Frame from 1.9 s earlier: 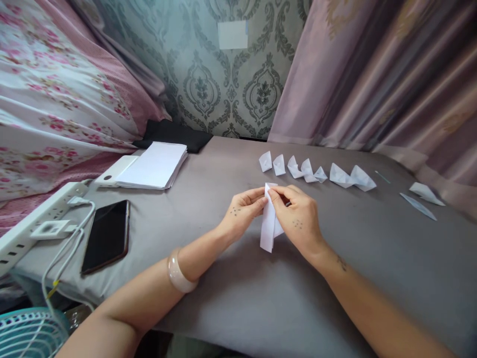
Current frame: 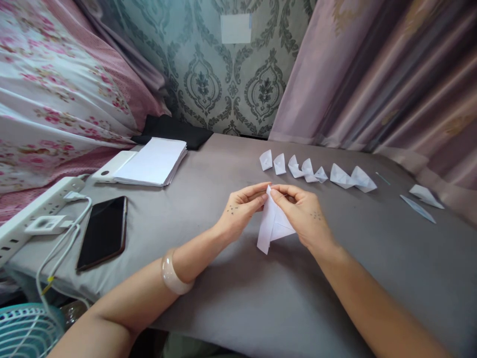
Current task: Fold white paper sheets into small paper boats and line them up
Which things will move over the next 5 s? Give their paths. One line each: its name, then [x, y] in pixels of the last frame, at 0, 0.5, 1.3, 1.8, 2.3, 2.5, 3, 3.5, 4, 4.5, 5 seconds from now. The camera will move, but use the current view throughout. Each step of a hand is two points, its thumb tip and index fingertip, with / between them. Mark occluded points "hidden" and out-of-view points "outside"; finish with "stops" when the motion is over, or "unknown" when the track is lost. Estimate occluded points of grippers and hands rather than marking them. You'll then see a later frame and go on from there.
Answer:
white paper being folded: [272, 221] [268, 225] [264, 224] [265, 225] [259, 229] [258, 229] [259, 230] [263, 232] [263, 229] [264, 227] [262, 216]
left hand: [271, 196]/[273, 185] [269, 191]/[271, 190] [263, 188]/[264, 190] [261, 192]/[261, 193] [259, 194]/[258, 195] [259, 193]/[260, 193] [258, 191]/[248, 195] [264, 194]/[256, 199] [265, 194]/[260, 198] [266, 194]/[262, 197] [257, 189]/[254, 192]
right hand: [270, 191]/[268, 190] [269, 194]/[264, 200] [265, 194]/[265, 193] [265, 197]/[261, 190] [268, 200]/[256, 191] [273, 204]/[258, 191] [269, 202]/[256, 197] [260, 201]/[256, 206] [259, 201]/[259, 204] [261, 199]/[262, 205] [269, 194]/[263, 188]

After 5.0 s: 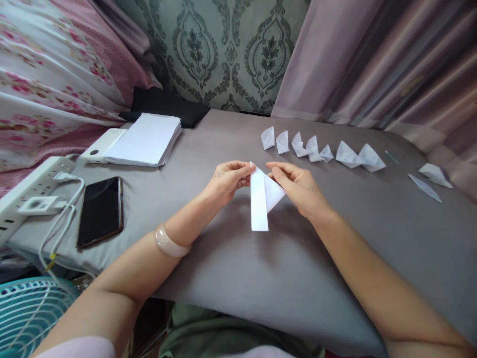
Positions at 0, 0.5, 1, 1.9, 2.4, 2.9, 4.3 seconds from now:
white paper being folded: [263, 196] [256, 200] [293, 162] [270, 185] [264, 183] [262, 181] [256, 177]
right hand: [271, 172]/[265, 167] [265, 192]/[246, 187] [285, 164]/[285, 163] [266, 189]/[270, 178] [275, 174]/[270, 172] [271, 174]/[264, 156] [259, 149]/[252, 152]

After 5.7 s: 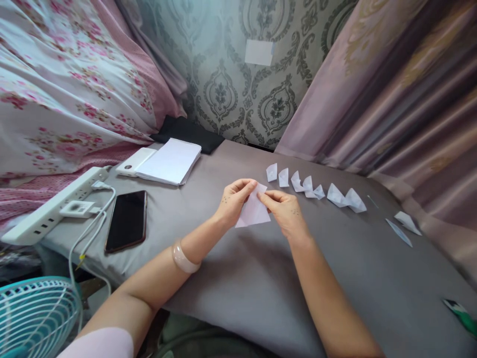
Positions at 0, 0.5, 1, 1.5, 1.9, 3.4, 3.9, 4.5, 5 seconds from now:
white paper being folded: [253, 209] [253, 212] [251, 214] [247, 212] [250, 213] [256, 217] [253, 221] [260, 214] [259, 218]
left hand: [257, 182]/[256, 186] [260, 189]/[257, 190] [258, 189]/[255, 192] [255, 187]/[255, 189] [256, 188]/[257, 186] [263, 190]/[259, 193] [258, 193]/[254, 198] [256, 183]/[258, 194] [265, 194]/[260, 197]
right hand: [258, 194]/[257, 197] [258, 194]/[258, 186] [258, 196]/[256, 187] [261, 199]/[251, 185] [265, 206]/[252, 182] [262, 195]/[257, 197] [252, 197]/[253, 202] [262, 196]/[261, 200] [260, 197]/[259, 201]

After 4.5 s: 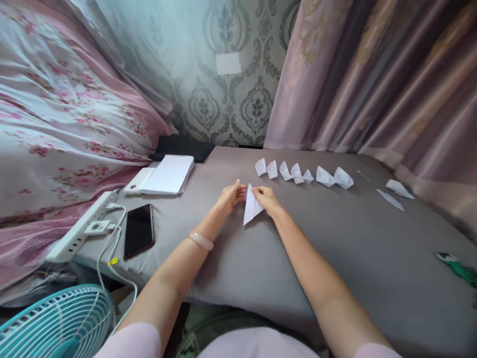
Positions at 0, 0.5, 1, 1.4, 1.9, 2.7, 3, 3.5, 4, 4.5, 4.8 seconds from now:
white paper being folded: [252, 205] [251, 208] [251, 206] [257, 198] [257, 198] [255, 197] [245, 190] [247, 190] [253, 199] stops
left hand: [243, 179]/[246, 187] [252, 186]/[249, 190] [248, 184]/[248, 187] [254, 189]/[254, 191] [255, 189]/[255, 192] [254, 198]/[253, 192] [246, 196]/[247, 193] [245, 191]/[244, 189] [246, 199]/[249, 196] [244, 200]/[253, 199] [245, 200]/[252, 200]
right hand: [250, 189]/[251, 193] [248, 189]/[249, 194] [248, 188]/[248, 192] [257, 180]/[257, 185] [259, 180]/[257, 186] [255, 181]/[253, 183] [249, 185]/[250, 174] [253, 190]/[252, 184] [258, 197]/[256, 189] [267, 203]/[256, 191] [265, 203]/[255, 194]

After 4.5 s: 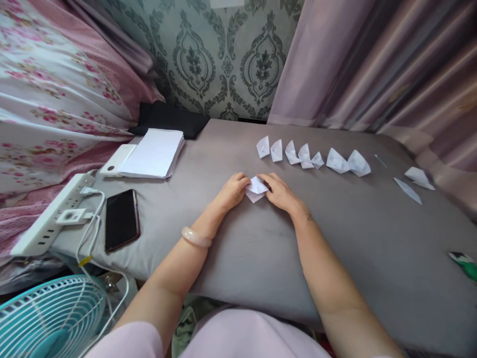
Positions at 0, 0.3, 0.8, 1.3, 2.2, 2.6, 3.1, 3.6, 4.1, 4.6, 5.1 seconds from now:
white paper being folded: [256, 189] [254, 189] [255, 189] [255, 190] [253, 188] [254, 189] [253, 177] stops
left hand: [243, 188]/[252, 186] [244, 187]/[252, 188] [242, 189]/[247, 190] [246, 188]/[246, 187] [237, 184]/[239, 184] [245, 188]/[243, 186] [244, 176]/[244, 177] [245, 174]/[245, 178] [247, 175]/[249, 178] [243, 171]/[244, 177] [248, 175]/[245, 180]
right hand: [268, 191]/[257, 177] [266, 192]/[255, 180] [265, 183]/[260, 182] [264, 185]/[261, 181] [252, 194]/[262, 185] [253, 194]/[261, 182] [263, 175]/[261, 178] [262, 179]/[259, 181] [261, 181]/[258, 179] [251, 184]/[250, 180] [247, 191]/[248, 188]

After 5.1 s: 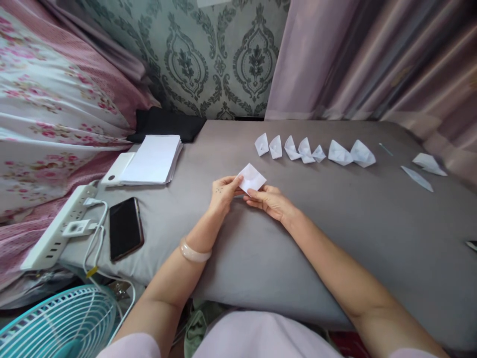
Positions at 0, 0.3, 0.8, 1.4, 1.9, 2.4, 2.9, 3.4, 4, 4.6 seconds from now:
white paper being folded: [251, 179] [250, 179] [249, 183] [248, 190] [253, 187] [251, 192] stops
left hand: [246, 176]/[244, 180] [242, 177]/[240, 180] [246, 179]/[246, 182] [242, 175]/[238, 188] [239, 199]/[248, 195] [244, 199]/[246, 199] [243, 195]/[242, 199] [240, 189]/[238, 193] [238, 189]/[235, 193] [237, 193]/[251, 187]
right hand: [247, 192]/[248, 189] [246, 194]/[248, 191] [246, 197]/[249, 196] [248, 200]/[249, 202] [251, 197]/[249, 196] [256, 197]/[262, 207] [265, 197]/[257, 193] [261, 188]/[262, 192] stops

